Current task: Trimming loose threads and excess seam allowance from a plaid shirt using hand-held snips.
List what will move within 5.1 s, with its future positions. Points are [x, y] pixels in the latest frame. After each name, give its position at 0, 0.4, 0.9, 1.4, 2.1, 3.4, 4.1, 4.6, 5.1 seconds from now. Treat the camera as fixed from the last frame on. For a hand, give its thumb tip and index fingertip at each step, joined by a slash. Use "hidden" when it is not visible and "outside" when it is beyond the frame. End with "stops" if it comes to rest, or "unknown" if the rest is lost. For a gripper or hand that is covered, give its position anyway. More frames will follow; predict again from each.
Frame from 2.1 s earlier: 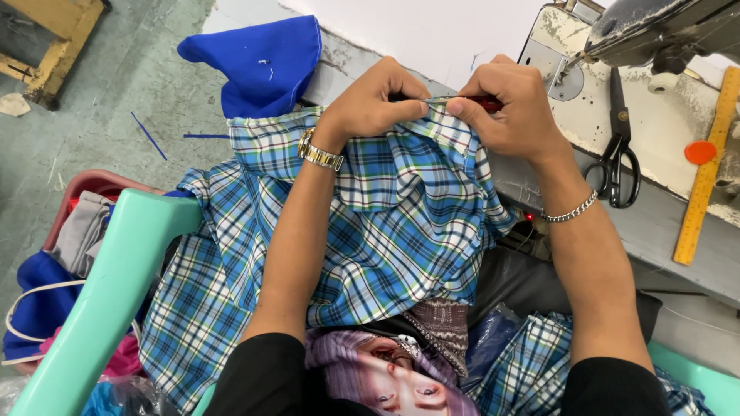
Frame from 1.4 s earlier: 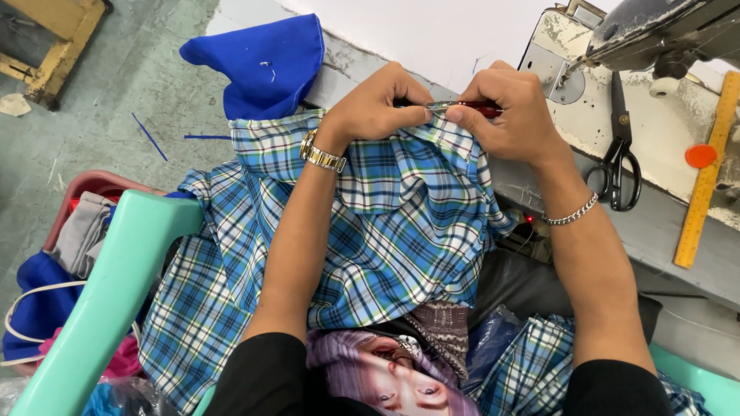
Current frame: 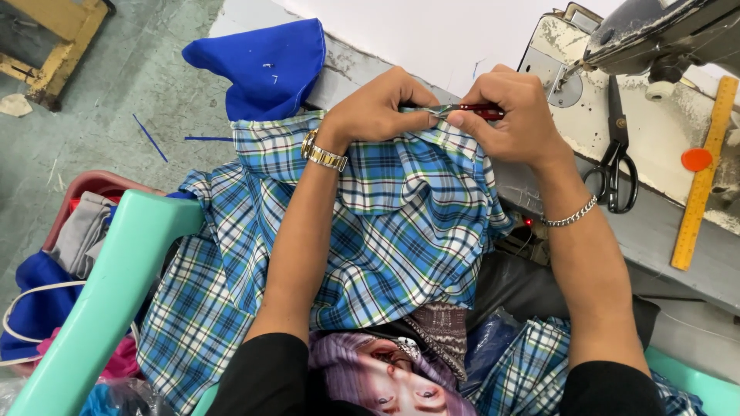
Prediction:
blue plaid shirt: [353, 232] [352, 232] [353, 233] [353, 232] [358, 227] [359, 228] [359, 229] [360, 229] [366, 226]
red-handled thread snips: [465, 110] [466, 110] [473, 69] [493, 55] [493, 84] [483, 96] [465, 92] [475, 108] [531, 63]
left hand: [441, 119]/[401, 123] [442, 118]/[399, 121] [443, 106]/[460, 114] [434, 93]/[447, 114] [418, 50]/[432, 56] [446, 86]/[438, 98] [441, 78]/[436, 96] [438, 82]/[432, 100] [499, 61]/[507, 48]
right hand: [447, 119]/[470, 119] [447, 115]/[472, 118] [480, 65]/[471, 73] [497, 51]/[489, 72] [460, 93]/[505, 116] [457, 110]/[479, 122] [456, 101]/[463, 108] [447, 113]/[458, 127] [514, 69]/[532, 94]

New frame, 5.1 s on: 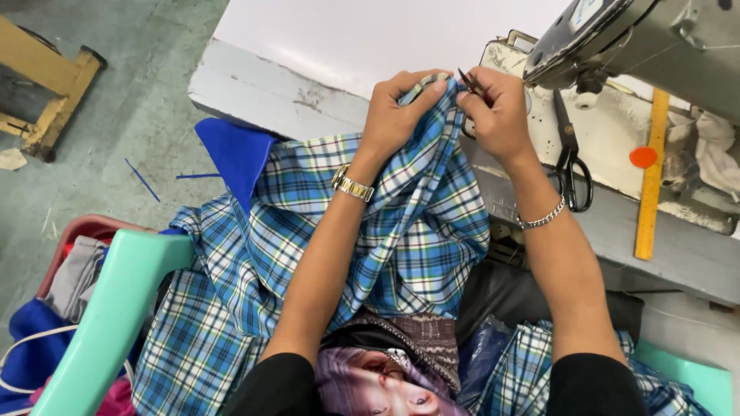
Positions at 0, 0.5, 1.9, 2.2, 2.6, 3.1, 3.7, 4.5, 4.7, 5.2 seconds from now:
red-handled thread snips: [473, 86] [459, 98] [440, 98] [438, 99] [439, 99] [439, 98] [438, 97] [447, 88] [443, 89] [442, 98]
left hand: [443, 87]/[450, 75] [428, 96]/[432, 99] [421, 98]/[426, 99] [419, 97]/[425, 100] [419, 98]/[424, 99] [416, 94]/[418, 95] [420, 97]/[421, 99] [421, 97]/[423, 103] [424, 100]/[432, 100] [423, 104]/[417, 100]
right hand: [460, 92]/[478, 112] [448, 110]/[451, 116] [438, 94]/[459, 122] [437, 98]/[451, 124] [436, 100]/[448, 120] [437, 99]/[448, 121] [435, 97]/[447, 119] [449, 83]/[449, 109] [446, 85]/[444, 109] [439, 96]/[445, 111]

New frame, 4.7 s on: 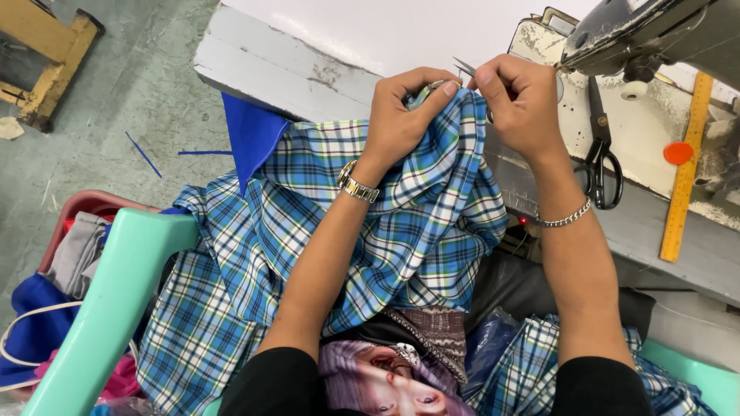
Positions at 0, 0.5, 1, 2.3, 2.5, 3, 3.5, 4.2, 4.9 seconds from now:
red-handled thread snips: [474, 73] [471, 83] [470, 87] [469, 84] [477, 71] [487, 88] [511, 95] [486, 83] [473, 91]
left hand: [454, 85]/[462, 85] [453, 89]/[446, 85] [446, 83]/[434, 85] [451, 84]/[442, 81] [453, 83]/[451, 78] [454, 89]/[455, 89] [453, 99]/[461, 102] [458, 96]/[460, 98] [455, 95]/[452, 98]
right hand: [478, 69]/[472, 94] [469, 81]/[473, 97] [465, 88]/[471, 99] [468, 84]/[475, 105] [483, 70]/[481, 90] [464, 93]/[476, 97] [486, 91]/[492, 109] [484, 91]/[482, 96] [462, 95]/[475, 106]

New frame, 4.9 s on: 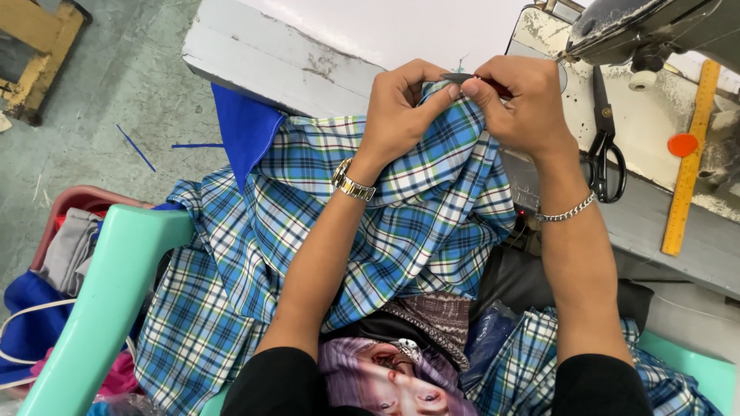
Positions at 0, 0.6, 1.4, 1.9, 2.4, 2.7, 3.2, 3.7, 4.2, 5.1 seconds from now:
red-handled thread snips: [475, 81] [473, 82] [505, 96] [497, 97] [473, 90] [459, 92] [462, 92] [463, 92] [464, 87] [460, 94]
left hand: [457, 85]/[454, 88] [454, 88]/[450, 95] [463, 117]/[443, 102] [462, 106]/[455, 106] [449, 101]/[452, 96] [444, 101]/[449, 94] [442, 98]/[447, 89] [442, 95]/[447, 93] [430, 88]/[425, 94] [434, 91]/[413, 95]
right hand: [464, 85]/[477, 96] [458, 90]/[477, 97] [485, 99]/[494, 110] [484, 104]/[481, 102] [456, 103]/[462, 91] [445, 106]/[455, 92] [449, 108]/[456, 91] [454, 106]/[456, 94] [452, 103]/[459, 89] [448, 106]/[454, 101]

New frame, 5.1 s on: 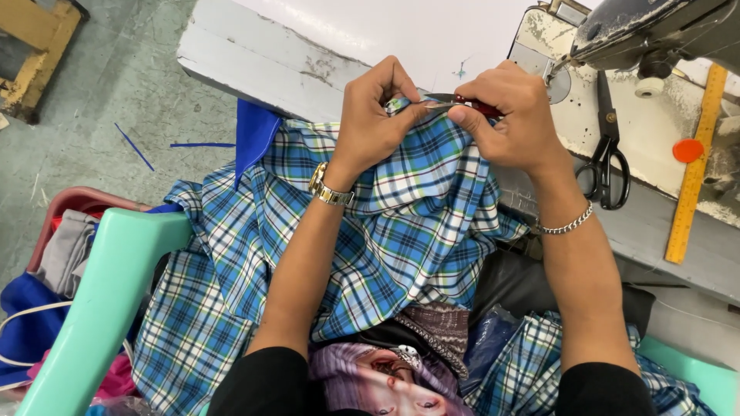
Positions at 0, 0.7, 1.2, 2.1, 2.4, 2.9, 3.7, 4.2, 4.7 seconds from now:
right hand: [448, 114]/[454, 108] [447, 113]/[458, 108] [450, 108]/[463, 112] [449, 116]/[457, 118] [450, 114]/[458, 118] [450, 111]/[459, 118] [449, 114]/[459, 123] [448, 115]/[458, 120] [443, 119]/[454, 119]

